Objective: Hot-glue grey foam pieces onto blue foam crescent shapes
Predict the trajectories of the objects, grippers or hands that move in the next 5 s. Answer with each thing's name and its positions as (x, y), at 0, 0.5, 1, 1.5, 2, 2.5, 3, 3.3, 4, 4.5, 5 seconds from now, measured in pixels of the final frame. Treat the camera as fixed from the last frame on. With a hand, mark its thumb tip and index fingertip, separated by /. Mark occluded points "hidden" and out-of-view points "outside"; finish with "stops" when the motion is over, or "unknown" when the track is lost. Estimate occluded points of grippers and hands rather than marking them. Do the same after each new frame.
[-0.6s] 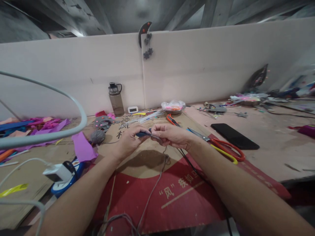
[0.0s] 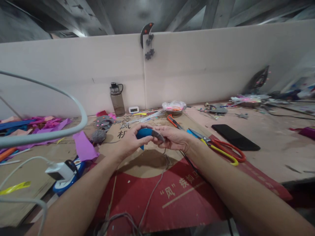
blue foam crescent partly wrapped in grey: (147, 132) (144, 129) (145, 132) (145, 131) (144, 129) (143, 128) (143, 129) (136, 124) (134, 125) (140, 127) (145, 127)
grey yarn strand: (164, 170) (165, 170) (164, 170) (163, 170) (164, 170) (163, 170) (164, 169) (159, 167) (154, 169) (154, 167) (157, 166)
left hand: (152, 138)/(152, 129) (150, 131)/(148, 134) (153, 135)/(149, 138) (152, 136)/(148, 139) (150, 134)/(147, 136) (149, 132)/(146, 134) (149, 132)/(144, 134) (144, 126)/(140, 129) (140, 128)/(138, 131) (146, 131)/(144, 134) (148, 131)/(142, 117)
right hand: (152, 133)/(153, 133) (150, 133)/(150, 133) (150, 128)/(155, 132) (152, 125)/(155, 133) (154, 120)/(152, 131) (154, 121)/(155, 132) (154, 122)/(156, 132) (154, 133)/(153, 139) (213, 138)/(212, 139) (150, 128)/(150, 124) (154, 129)/(155, 130)

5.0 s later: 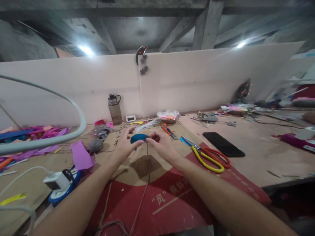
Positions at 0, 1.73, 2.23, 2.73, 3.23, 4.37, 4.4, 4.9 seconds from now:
blue foam crescent partly wrapped in grey: (139, 137) (131, 132) (126, 128) (123, 127) (121, 127) (124, 128) stops
blue hot glue gun: (155, 139) (155, 139) (156, 140) (159, 122) (148, 131) (149, 130) stops
left hand: (142, 140)/(137, 128) (134, 137)/(133, 137) (131, 132)/(129, 132) (128, 131)/(127, 133) (126, 131)/(125, 133) (129, 133)/(128, 135) stops
right hand: (147, 139)/(148, 140) (145, 147)/(144, 149) (158, 145)/(160, 142) (158, 135)/(155, 126) (148, 140)/(147, 134) (150, 139)/(148, 134) stops

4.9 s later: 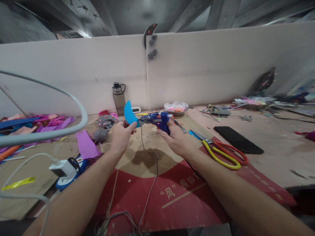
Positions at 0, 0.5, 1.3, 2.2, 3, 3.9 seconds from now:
blue foam crescent partly wrapped in grey: (130, 117) (130, 116) (129, 116) (134, 119) (139, 121) (148, 126)
blue hot glue gun: (160, 119) (159, 120) (159, 120) (169, 114) (170, 129) hidden
right hand: (159, 129)/(156, 122) (158, 130)/(155, 124) (159, 130)/(156, 123) (165, 122)/(165, 118) (150, 135)/(152, 132) (158, 128)/(158, 131)

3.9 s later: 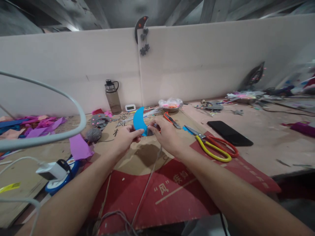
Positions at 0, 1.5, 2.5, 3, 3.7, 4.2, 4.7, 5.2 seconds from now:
blue foam crescent partly wrapped in grey: (140, 124) (145, 125) (143, 123) (144, 125) (144, 129) (131, 124) (89, 115) (102, 116)
left hand: (145, 130)/(142, 132) (150, 137)/(149, 132) (146, 133)/(144, 130) (145, 130)/(146, 129) (148, 129)/(150, 128) (136, 122)/(136, 124) (90, 107)/(92, 106) (106, 113)/(107, 113)
right hand: (150, 126)/(151, 129) (150, 125)/(155, 131) (152, 125)/(152, 122) (152, 127)/(148, 125) (149, 123)/(152, 130) (144, 129)/(145, 133) (146, 133)/(145, 137) (147, 144)/(151, 149)

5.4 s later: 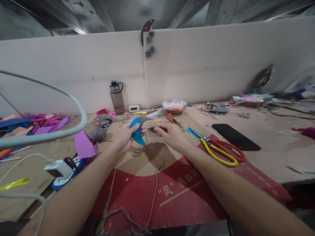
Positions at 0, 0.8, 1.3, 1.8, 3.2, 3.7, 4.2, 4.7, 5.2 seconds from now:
blue foam crescent partly wrapped in grey: (136, 125) (134, 124) (129, 122) (129, 123) (132, 124) stops
blue hot glue gun: (160, 129) (162, 129) (167, 108) (154, 120) stops
right hand: (156, 128)/(156, 134) (163, 133)/(164, 132) (164, 119)/(163, 113) (155, 129)/(153, 122) (156, 129)/(154, 121) stops

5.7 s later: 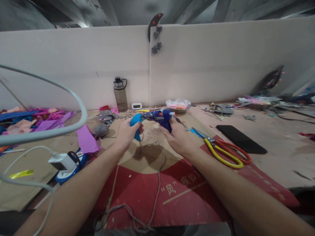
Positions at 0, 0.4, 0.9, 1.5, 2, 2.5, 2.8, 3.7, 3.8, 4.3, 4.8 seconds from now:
blue hot glue gun: (163, 116) (161, 118) (162, 118) (165, 115) (166, 115) (171, 110) (171, 119) (172, 126) stops
left hand: (143, 122)/(142, 125) (140, 121)/(140, 123) (139, 120)/(138, 122) (142, 123)/(141, 125) (142, 124)/(142, 125) (142, 123)/(141, 124) (145, 124)/(144, 124) (147, 122)/(146, 123) (147, 122)/(146, 123) (145, 121)/(145, 121) (139, 117)/(138, 117)
right hand: (162, 126)/(160, 118) (159, 127)/(158, 120) (160, 127)/(159, 120) (161, 126)/(161, 119) (163, 124)/(162, 118) (168, 118)/(167, 117) (168, 121)/(170, 126) (151, 125)/(153, 121) (148, 130)/(151, 123) (145, 135)/(148, 134) (151, 128)/(152, 126)

